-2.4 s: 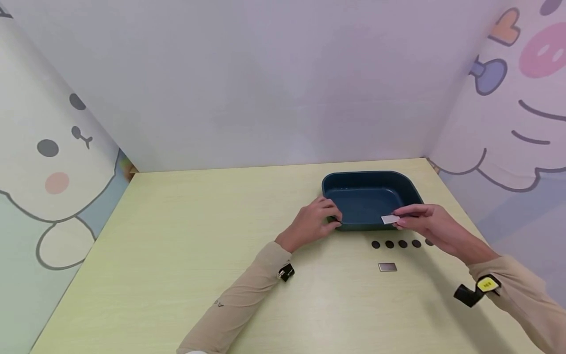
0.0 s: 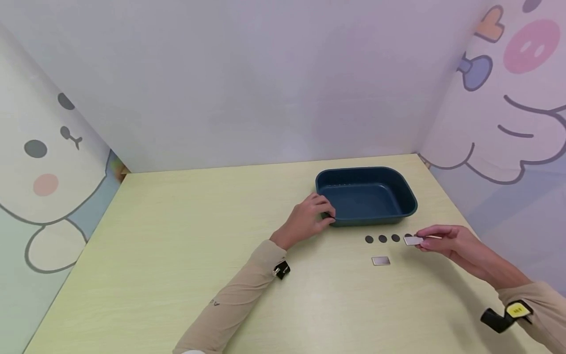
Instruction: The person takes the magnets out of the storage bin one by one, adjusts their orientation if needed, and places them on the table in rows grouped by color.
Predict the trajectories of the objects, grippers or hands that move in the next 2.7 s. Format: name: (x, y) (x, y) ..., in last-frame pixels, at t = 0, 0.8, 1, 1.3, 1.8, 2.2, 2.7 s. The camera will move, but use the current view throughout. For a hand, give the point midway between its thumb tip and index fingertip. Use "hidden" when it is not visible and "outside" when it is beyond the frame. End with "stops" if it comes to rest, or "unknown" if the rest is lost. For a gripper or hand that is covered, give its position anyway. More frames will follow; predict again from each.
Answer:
rectangular silver magnet: (413, 240) (413, 250) (413, 254) (414, 255) (412, 257) (414, 257) hidden
right hand: (427, 240) (426, 251) (425, 255) (425, 256) (423, 257) (420, 258) unknown

